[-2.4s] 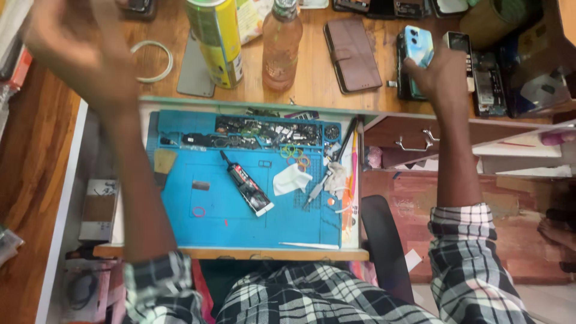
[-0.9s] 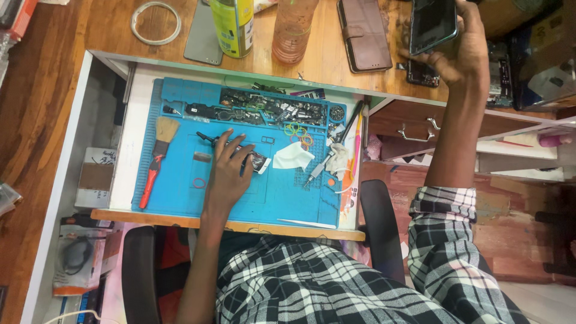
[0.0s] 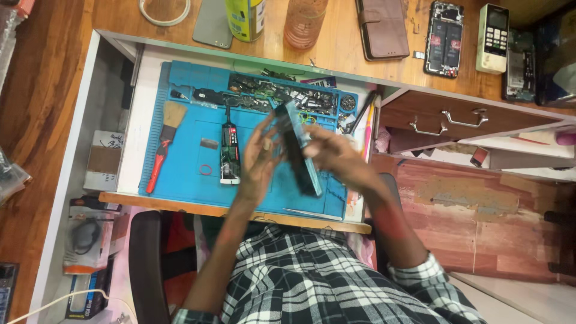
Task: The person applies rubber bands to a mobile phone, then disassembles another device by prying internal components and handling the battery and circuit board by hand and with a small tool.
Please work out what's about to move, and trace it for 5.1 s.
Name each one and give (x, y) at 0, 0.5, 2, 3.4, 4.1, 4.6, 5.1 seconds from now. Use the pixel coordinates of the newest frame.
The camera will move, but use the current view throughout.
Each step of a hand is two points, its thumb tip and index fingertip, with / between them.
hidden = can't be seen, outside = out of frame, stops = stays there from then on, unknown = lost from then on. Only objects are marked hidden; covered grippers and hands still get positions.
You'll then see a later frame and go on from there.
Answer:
light blue phone back housing with dark interior: (298, 148) (279, 151) (265, 160) (258, 159) (255, 160) (225, 161) (214, 160)
opened phone body with exposed battery: (444, 40) (444, 40) (447, 44) (459, 37) (457, 39) (379, 119) (280, 155)
left hand: (266, 140)/(273, 117) (255, 133)/(260, 110) (253, 146)/(266, 133) (248, 145)/(257, 132) (246, 145)/(256, 133) (211, 151)/(219, 137) (193, 152)/(205, 133)
right hand: (317, 160)/(306, 127) (300, 146)/(284, 141) (443, 51)/(475, 45) (463, 41)/(478, 22) (467, 42)/(479, 19) (397, 125)/(382, 111) (288, 134)/(257, 139)

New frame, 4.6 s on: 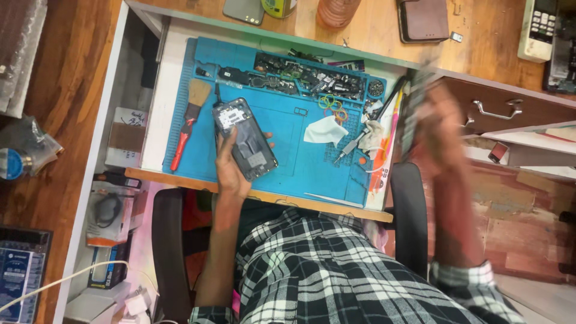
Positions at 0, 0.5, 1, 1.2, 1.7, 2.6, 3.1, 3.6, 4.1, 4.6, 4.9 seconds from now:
light blue phone back housing with dark interior: (246, 140) (235, 138) (233, 135) (233, 136) (231, 134) (231, 133) (233, 135) (280, 145) stops
opened phone body with exposed battery: (416, 103) (306, 136) (275, 135) (277, 139) (307, 157) stops
brown leather flip case: (423, 18) (423, 18) (423, 18) (423, 18) (417, 12) (391, 2) stops
silver precision screwdriver: (349, 148) (349, 148) (349, 148) (349, 148) (349, 148) (355, 136) (393, 114) (504, 36) (491, 33) (506, 25) (511, 15)
left hand: (233, 128)/(241, 115) (215, 128)/(227, 109) (209, 127)/(232, 106) (209, 127)/(229, 106) (209, 125)/(225, 104) (208, 124)/(223, 104) (212, 124)/(227, 104) (270, 139)/(280, 117) (260, 135)/(277, 116) stops
right hand: (432, 111)/(414, 96) (313, 115)/(279, 119) (269, 153)/(276, 111) (274, 150)/(279, 118) (407, 37)/(418, 29) (344, 140)/(354, 148) (400, 118)/(389, 112) (499, 32)/(506, 26) (485, 30)/(491, 23) (502, 26)/(511, 18) (508, 16)/(517, 12)

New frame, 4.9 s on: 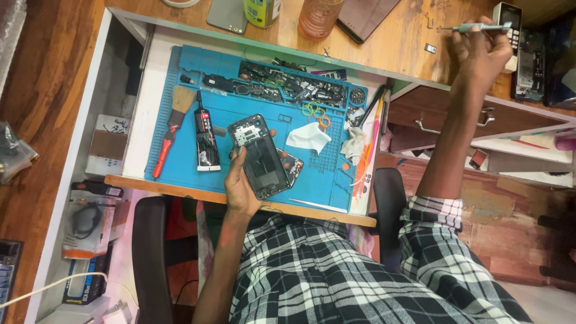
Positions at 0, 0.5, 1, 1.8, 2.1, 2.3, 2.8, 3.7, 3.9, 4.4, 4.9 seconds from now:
silver precision screwdriver: (479, 28) (504, 34) (512, 38) (507, 26) (498, 12) (484, 1) (501, 5) (488, 27) (475, 35) (498, 27) (491, 30)
right hand: (477, 28)/(485, 24) (501, 32)/(505, 29) (507, 35)/(513, 31) (505, 24)/(512, 20) (496, 8)/(494, 9) outside/(482, 2) outside/(501, 6) (489, 22)/(488, 23) (479, 28)/(479, 26) (498, 25)/(500, 24) (492, 26)/(494, 24)

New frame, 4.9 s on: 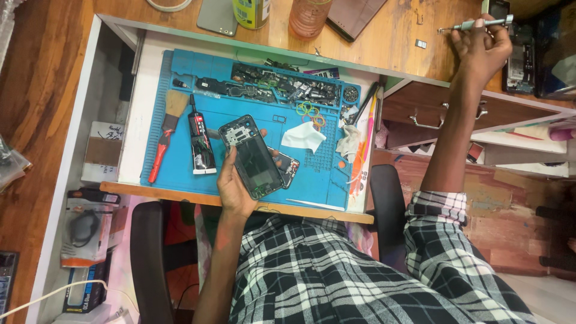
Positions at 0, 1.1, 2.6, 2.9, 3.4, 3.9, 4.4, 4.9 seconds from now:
light blue phone back housing with dark interior: (251, 157) (256, 158) (246, 161) (246, 162) (246, 163) (242, 165) (224, 160) (230, 158)
silver precision screwdriver: (479, 24) (353, 92) (418, 68) (394, 101) (267, 176) (421, 23) (417, 30) (236, 157)
small SIM tray: (421, 44) (421, 44) (419, 40) (358, 86) (248, 167) (244, 169) (229, 165) (235, 161)
left hand: (229, 146)/(254, 131) (229, 145)/(259, 128) (218, 150)/(247, 132) (218, 150)/(245, 133) (218, 150)/(249, 135) (214, 153)/(243, 136) (197, 149)/(226, 132) (205, 146)/(230, 133)
right hand: (480, 20)/(482, 18) (365, 89)/(356, 86) (393, 70)/(425, 38) (399, 83)/(391, 74) (265, 169)/(257, 148) (417, 24)/(428, 15) (428, 21)/(434, 19) (243, 144)/(239, 132)

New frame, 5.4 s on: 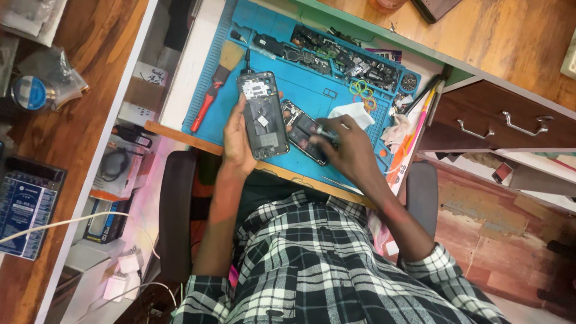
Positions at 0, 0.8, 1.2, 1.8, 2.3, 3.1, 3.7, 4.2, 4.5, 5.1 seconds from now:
light blue phone back housing with dark interior: (264, 115) (254, 113) (253, 112) (287, 103) (288, 115) (286, 88) stops
opened phone body with exposed battery: (305, 133) (305, 133) (309, 131) (358, 127) (348, 127) (330, 131) (334, 136) (339, 135) (340, 134) (340, 138)
silver precision screwdriver: (324, 133) (364, 128) (387, 126) stops
small SIM tray: (263, 121) (253, 118) (252, 117) (287, 110) (296, 121) hidden hidden hidden hidden hidden
left hand: (240, 95)/(267, 85) (229, 91)/(258, 85) (230, 90)/(258, 84) (284, 88)/(271, 76) (287, 103)/(268, 86) (335, 118)/(336, 105) (337, 121)/(338, 106) (340, 123)/(338, 107) (338, 122)/(340, 110) (335, 126)/(337, 112)
right hand: (319, 137)/(325, 119) (323, 137)/(336, 114) (304, 154)/(323, 131) (348, 127)/(352, 119) (345, 126)/(342, 117) (331, 142)/(329, 118) (333, 146)/(332, 117) (335, 147)/(339, 117) (335, 148)/(343, 116) (333, 152)/(346, 117)

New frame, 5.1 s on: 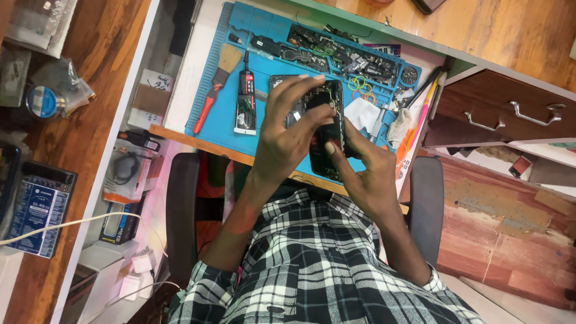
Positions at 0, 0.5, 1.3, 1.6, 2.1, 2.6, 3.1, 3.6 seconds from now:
opened phone body with exposed battery: (326, 131) (326, 131) (313, 135) (298, 131) (300, 133) (301, 131) (295, 130) (295, 124)
left hand: (329, 121)/(329, 107) (331, 120)/(329, 109) (268, 107)/(316, 79) (253, 107)/(298, 74) (268, 121)/(301, 80) (268, 111)/(300, 79) (267, 110)/(296, 77) (272, 110)/(293, 75)
right hand: (328, 147)/(340, 111) (329, 149)/(339, 112) (331, 144)/(327, 119) (342, 131)/(341, 120) (320, 145)/(323, 133) (316, 145)/(321, 135) (312, 141)/(316, 131) (311, 143)/(312, 135)

